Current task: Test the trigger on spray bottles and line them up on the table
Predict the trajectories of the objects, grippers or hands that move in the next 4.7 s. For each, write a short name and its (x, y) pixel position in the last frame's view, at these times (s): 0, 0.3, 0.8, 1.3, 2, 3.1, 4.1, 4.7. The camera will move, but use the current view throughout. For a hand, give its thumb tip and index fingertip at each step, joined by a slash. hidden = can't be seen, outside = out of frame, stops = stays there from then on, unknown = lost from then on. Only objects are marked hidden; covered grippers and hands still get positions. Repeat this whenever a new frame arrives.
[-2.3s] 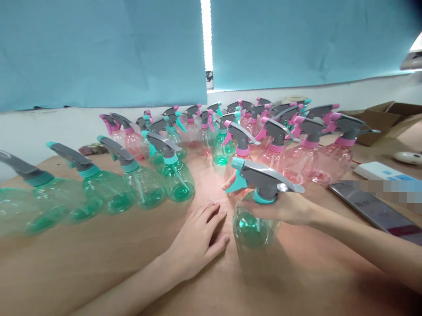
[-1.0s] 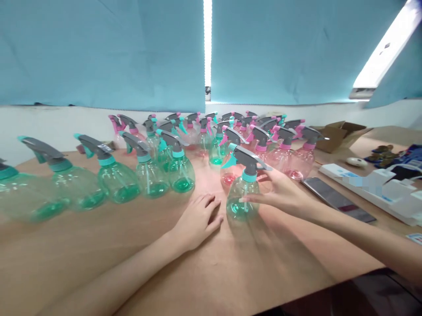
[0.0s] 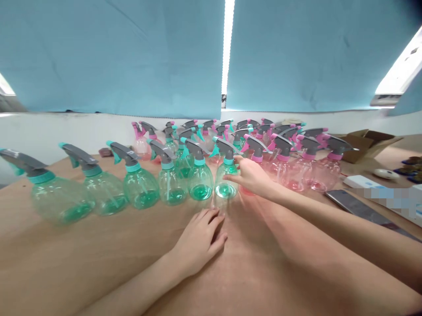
pink spray bottle: (254, 164) (254, 164) (254, 164) (256, 168) (265, 191) (287, 192) (280, 188) (279, 189)
left hand: (225, 234)/(226, 218) (225, 234)/(227, 219) (225, 228)/(228, 215) (250, 208)/(252, 201) (273, 217)/(253, 183) (247, 231)/(247, 212) stops
right hand: (224, 177)/(229, 161) (226, 178)/(231, 158) (268, 173)/(272, 161) (255, 167)/(258, 163) (281, 199)/(271, 181) (277, 184)/(270, 175) (267, 182)/(263, 181) (265, 183)/(262, 181)

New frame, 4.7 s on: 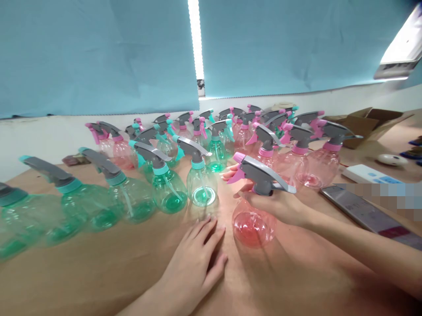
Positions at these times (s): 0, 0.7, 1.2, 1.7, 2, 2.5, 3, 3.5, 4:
pink spray bottle: (257, 207) (258, 208) (258, 208) (265, 217) (263, 229) (261, 230) (259, 230) (257, 218) (258, 216)
left hand: (224, 255)/(227, 229) (224, 254)/(227, 229) (222, 254)/(226, 229) (222, 254)/(226, 229) (222, 254)/(227, 230) (223, 254)/(226, 235) (223, 253)/(227, 237) (223, 254)/(227, 230) (222, 253)/(228, 228)
right hand: (241, 196)/(237, 195) (242, 196)/(238, 193) (249, 199)/(240, 190) (261, 212)/(275, 204) (259, 227)/(282, 221) (235, 225)/(216, 210) (236, 223)/(233, 217) (238, 211)/(238, 207) (240, 207)/(240, 204)

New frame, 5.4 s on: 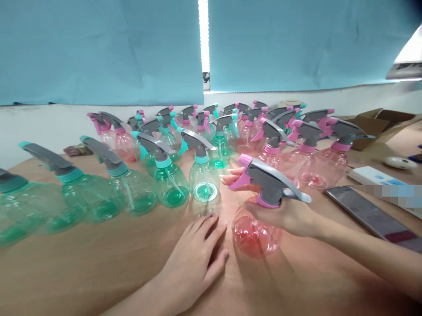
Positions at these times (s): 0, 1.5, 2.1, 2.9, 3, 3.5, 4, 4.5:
pink spray bottle: (262, 215) (262, 215) (262, 215) (265, 219) (266, 222) (263, 216) stops
right hand: (242, 203)/(222, 176) (246, 198)/(248, 201) (244, 200)/(247, 201) (252, 208)/(263, 213) (251, 211)/(256, 213) (248, 204)/(243, 202) stops

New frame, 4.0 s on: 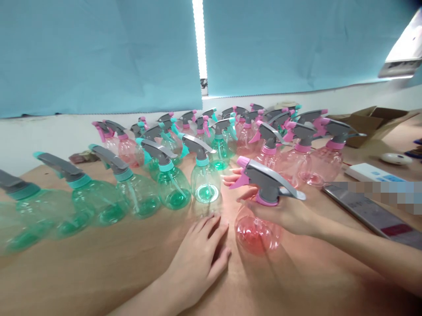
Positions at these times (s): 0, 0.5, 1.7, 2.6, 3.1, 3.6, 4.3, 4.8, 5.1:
pink spray bottle: (262, 213) (263, 214) (267, 214) (265, 218) (266, 222) (241, 181) (236, 167) (238, 164) (238, 164)
left hand: (227, 248)/(230, 226) (226, 248)/(229, 225) (226, 248)/(230, 225) (227, 246)/(230, 225) (226, 245)/(229, 226) (226, 244)/(229, 226) (224, 245)/(229, 225) (227, 240)/(232, 221) (247, 231)/(252, 216)
right hand: (245, 203)/(237, 202) (246, 203)/(239, 200) (254, 205)/(262, 205) (236, 209)/(232, 182) (258, 229)/(259, 201) (237, 183)/(242, 169) (230, 170)/(235, 154) (281, 166)/(279, 159) (261, 164)/(266, 149)

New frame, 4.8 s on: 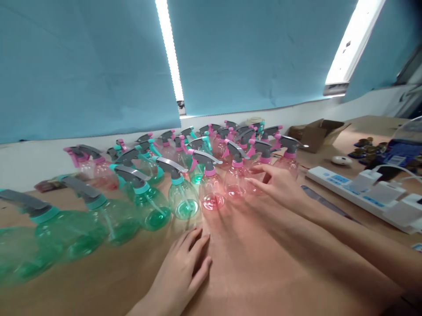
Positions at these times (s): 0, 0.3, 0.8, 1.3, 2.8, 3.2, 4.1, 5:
pink spray bottle: (236, 174) (237, 174) (248, 188) (221, 243) (205, 242) stops
left hand: (206, 257)/(211, 237) (225, 244)/(230, 229) (228, 236)/(230, 219) (236, 272)/(216, 217) (195, 269)/(196, 239) (196, 269)/(196, 240) stops
right hand: (248, 180)/(247, 173) (233, 179)/(238, 164) (243, 195)/(246, 179) (225, 259)/(222, 235) (205, 232)/(218, 227) (205, 229)/(205, 233) (201, 228)/(198, 229) (199, 228)/(196, 225)

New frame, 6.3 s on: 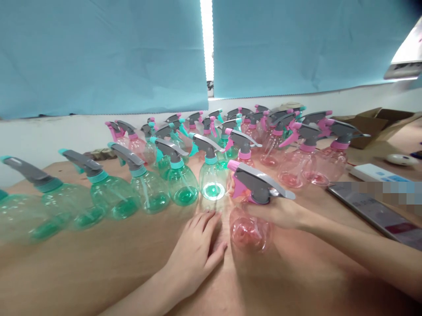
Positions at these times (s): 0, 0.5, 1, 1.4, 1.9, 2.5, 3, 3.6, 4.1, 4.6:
right hand: (250, 209)/(262, 206) (238, 202)/(231, 198) (239, 201)/(229, 197) (239, 201)/(245, 206) (239, 200)/(241, 204) (243, 201)/(238, 200) (246, 203)/(262, 205) (243, 201)/(244, 205) (241, 199)/(236, 196) (241, 200)/(240, 201)

